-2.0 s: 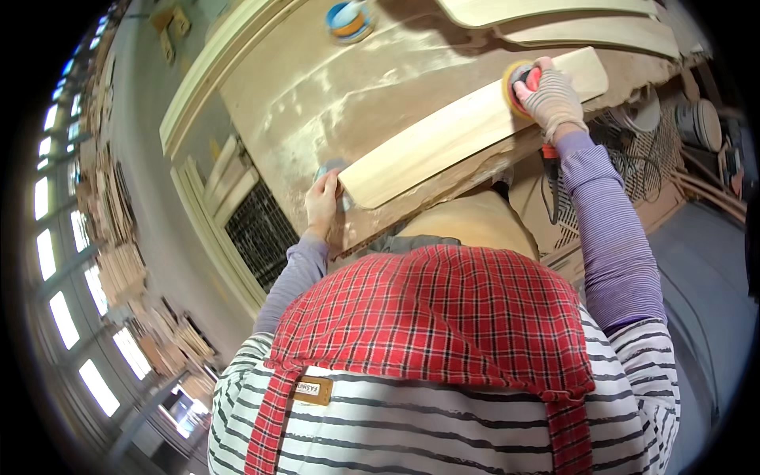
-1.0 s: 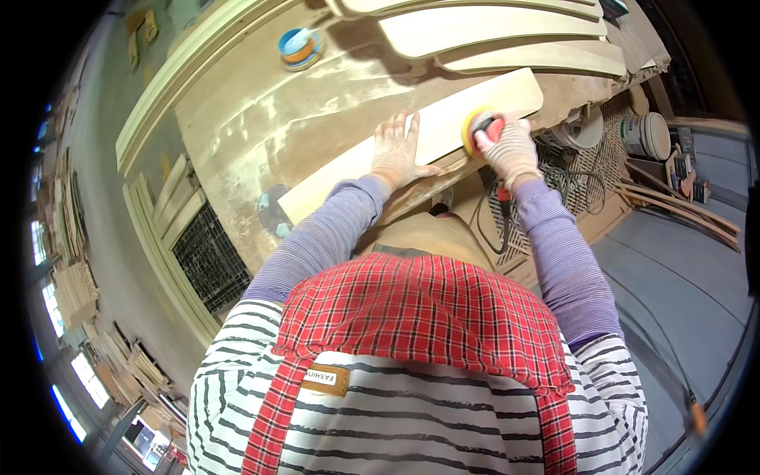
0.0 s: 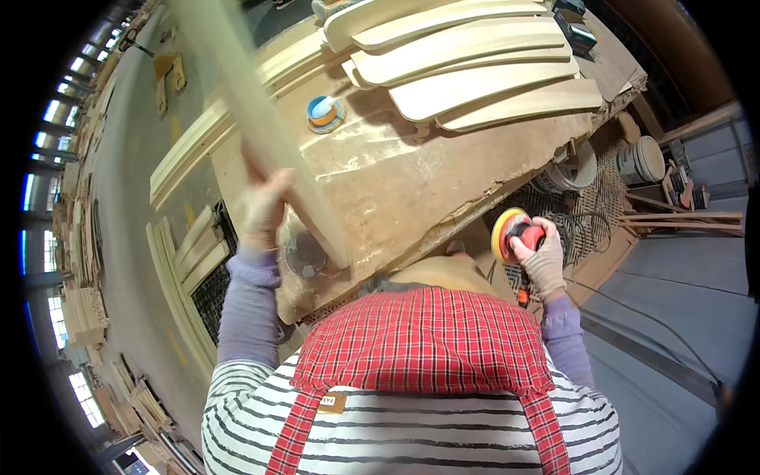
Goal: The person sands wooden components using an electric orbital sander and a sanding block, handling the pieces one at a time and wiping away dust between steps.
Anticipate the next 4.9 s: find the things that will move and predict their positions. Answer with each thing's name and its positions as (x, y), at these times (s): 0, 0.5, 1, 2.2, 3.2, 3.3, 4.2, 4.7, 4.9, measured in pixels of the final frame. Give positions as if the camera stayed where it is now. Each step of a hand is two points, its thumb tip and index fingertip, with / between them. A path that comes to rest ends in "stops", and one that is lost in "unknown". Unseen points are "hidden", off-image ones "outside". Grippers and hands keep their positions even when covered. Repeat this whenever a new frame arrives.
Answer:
red and yellow orbital sander: (518, 237) (486, 220) (417, 234) (458, 191) (428, 129) (423, 130) (405, 81) (406, 81) (390, 90)
long pale wooden plank with rounded corners: (255, 119) (364, 240) (367, 240) (393, 197) (383, 168) stops
left hand: (291, 170)/(268, 137) (381, 259)/(392, 260) (376, 274)/(369, 227) (378, 213)/(374, 213) (406, 99)/(404, 114) (406, 99)/(404, 116) (347, 84)/(370, 89) stops
right hand: (517, 242)/(537, 221) (487, 226)/(504, 199) (415, 245)/(412, 226) (454, 201)/(459, 182) (429, 139)/(428, 113) (424, 141)/(421, 116) (408, 88)/(404, 63) (409, 89)/(404, 65) (394, 100)/(387, 78)

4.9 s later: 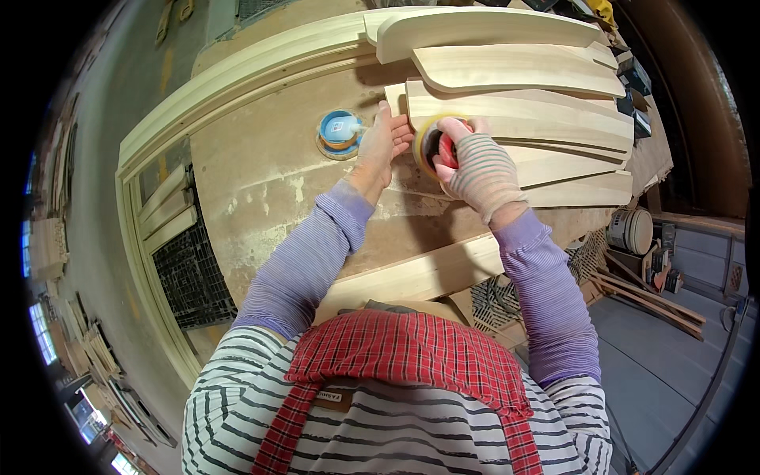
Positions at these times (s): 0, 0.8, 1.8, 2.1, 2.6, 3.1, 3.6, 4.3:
red and yellow orbital sander: (443, 147) (486, 238) (505, 253) (441, 270) (454, 276) (407, 275) (431, 255) (465, 247)
long pale wooden plank with rounded corners: (422, 275) (422, 275) (412, 335) (398, 337) (357, 337) (326, 348) (330, 346) (351, 345)
curved pale wooden plank: (522, 119) (527, 155) stops
left hand: (386, 100)/(412, 119) (378, 134)/(379, 134) (393, 310)/(392, 266) (395, 310)/(391, 266) (391, 310)/(379, 264) (338, 309)/(317, 263) (341, 308)/(321, 262) (338, 311)/(324, 268)
right hand: (444, 163)/(445, 131) (483, 246)/(498, 220) (502, 253)/(520, 243) (435, 276)/(451, 261) (446, 276)/(456, 266) (397, 279)/(409, 261) (422, 258)/(440, 242) (456, 243)/(481, 234)

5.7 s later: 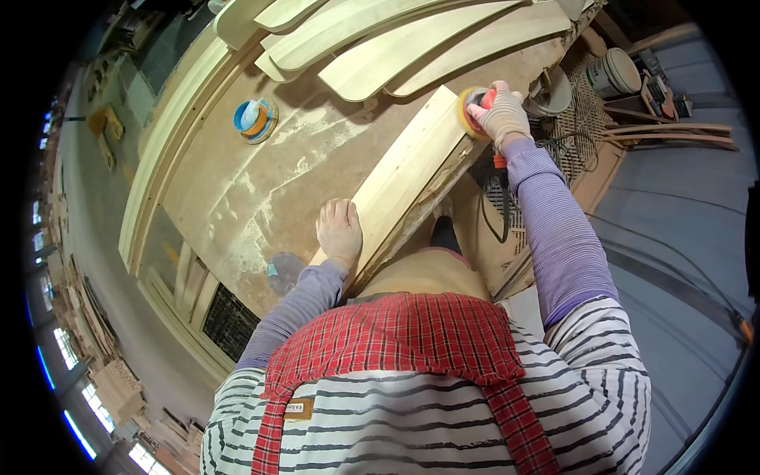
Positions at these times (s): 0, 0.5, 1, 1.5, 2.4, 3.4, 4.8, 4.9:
red and yellow orbital sander: (479, 110) (471, 122) (475, 119) (470, 94) (464, 118) (478, 92) (398, 193) (395, 204)
long pale wooden plank with rounded corners: (394, 184) (389, 183) (406, 181) (410, 182) (404, 176) (405, 171) (395, 166) (391, 173)
left hand: (353, 206)/(350, 205) (352, 202)/(349, 201) (373, 195)/(369, 189) (380, 193)/(375, 188) (373, 192)/(370, 185) (371, 187)/(368, 183) (362, 187)/(361, 180) (341, 214)/(340, 205)
right hand: (474, 110)/(493, 92) (467, 123)/(482, 100) (475, 123)/(486, 101) (466, 96)/(478, 74) (465, 123)/(476, 105) (475, 98)/(485, 79) (406, 205)/(404, 182) (400, 214)/(399, 192)

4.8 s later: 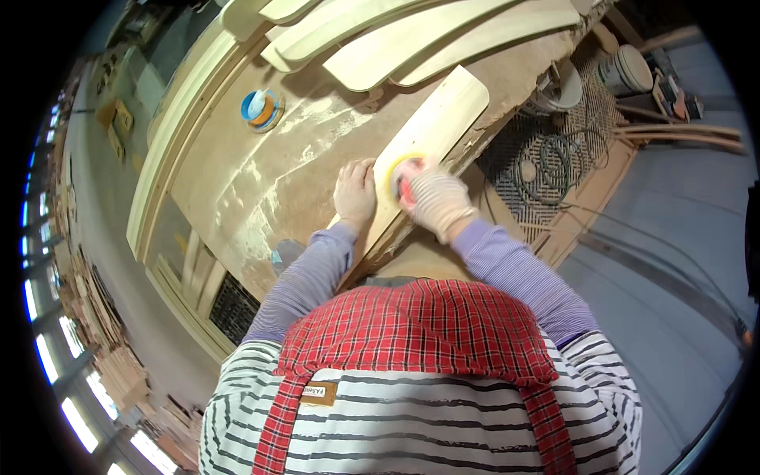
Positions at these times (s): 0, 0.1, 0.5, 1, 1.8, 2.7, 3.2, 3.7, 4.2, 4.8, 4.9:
red and yellow orbital sander: (407, 182) (403, 192) (430, 140) (431, 121) (436, 162) (347, 242) (474, 113) (329, 246) (305, 262) (382, 169) (412, 141)
long pale wooden plank with rounded corners: (406, 154) (402, 160) (398, 183) (404, 182) (399, 184) (384, 166) (391, 174) (389, 184) (380, 195) (392, 185) (392, 185)
left hand: (372, 174)/(371, 166) (350, 199)/(348, 190) (310, 255)/(309, 252) (312, 255)/(310, 255) (313, 247)/(311, 247) (301, 244)/(301, 246) (304, 251)/(305, 252) (296, 252)/(294, 249) (308, 293)/(305, 273) (393, 163)/(382, 153) (429, 136)/(412, 126)
right hand: (414, 193)/(414, 171) (408, 203)/(408, 180) (425, 148)/(440, 124) (419, 129)/(433, 102) (425, 170)/(443, 147) (352, 249)/(349, 232) (462, 111)/(483, 85) (340, 251)/(330, 231) (312, 267)/(305, 249) (395, 176)/(375, 161) (426, 147)/(405, 129)

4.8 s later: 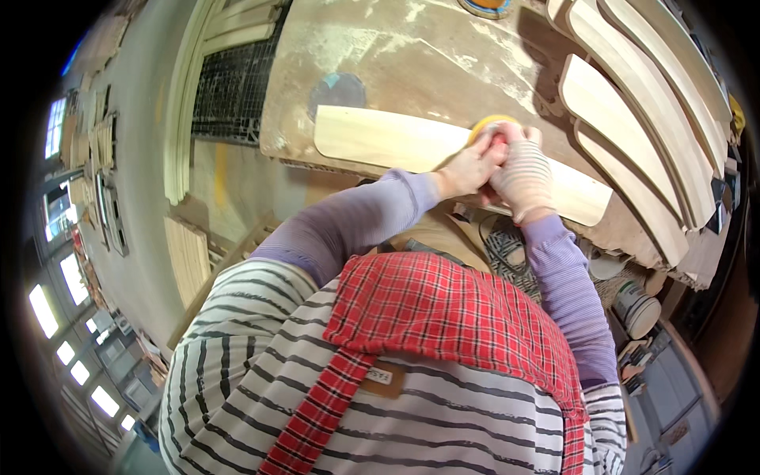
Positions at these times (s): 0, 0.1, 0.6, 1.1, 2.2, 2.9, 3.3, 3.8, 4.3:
red and yellow orbital sander: (495, 142) (536, 161) (456, 128) (343, 122) (404, 127) (470, 152) (586, 222) (433, 129) (401, 114)
left hand: (509, 152)/(503, 132) (551, 178)/(544, 153) (467, 128)/(467, 121) (326, 126)/(351, 125) (412, 135)/(420, 132) (477, 156)/(479, 146) (594, 233)/(589, 211) (439, 135)/(445, 133) (374, 121)/(392, 138)
right hand: (498, 161)/(503, 134) (536, 178)/(544, 150) (457, 151)/(455, 124) (330, 151)/(326, 131) (401, 158)/(398, 135) (466, 181)/(467, 154) (574, 237)/(588, 212) (430, 160)/(429, 133) (376, 148)/(377, 123)

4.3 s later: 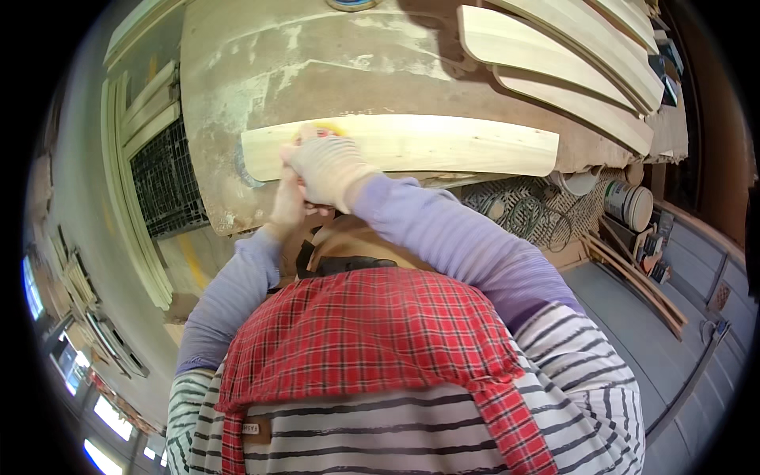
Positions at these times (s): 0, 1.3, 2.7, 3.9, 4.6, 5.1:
red and yellow orbital sander: (318, 145) (296, 121) (539, 146) (533, 151) (534, 132) (480, 139)
left hand: (298, 164)/(322, 170) (283, 120)/(302, 118) (367, 183)/(371, 125) (370, 178)/(371, 119) (372, 181)/(372, 121) (283, 167)/(274, 135)
right hand: (310, 190)/(300, 166) (285, 151)/(280, 126) (531, 146)/(553, 144) (527, 152)/(547, 146) (527, 129)/(551, 122) (472, 141)/(496, 126)

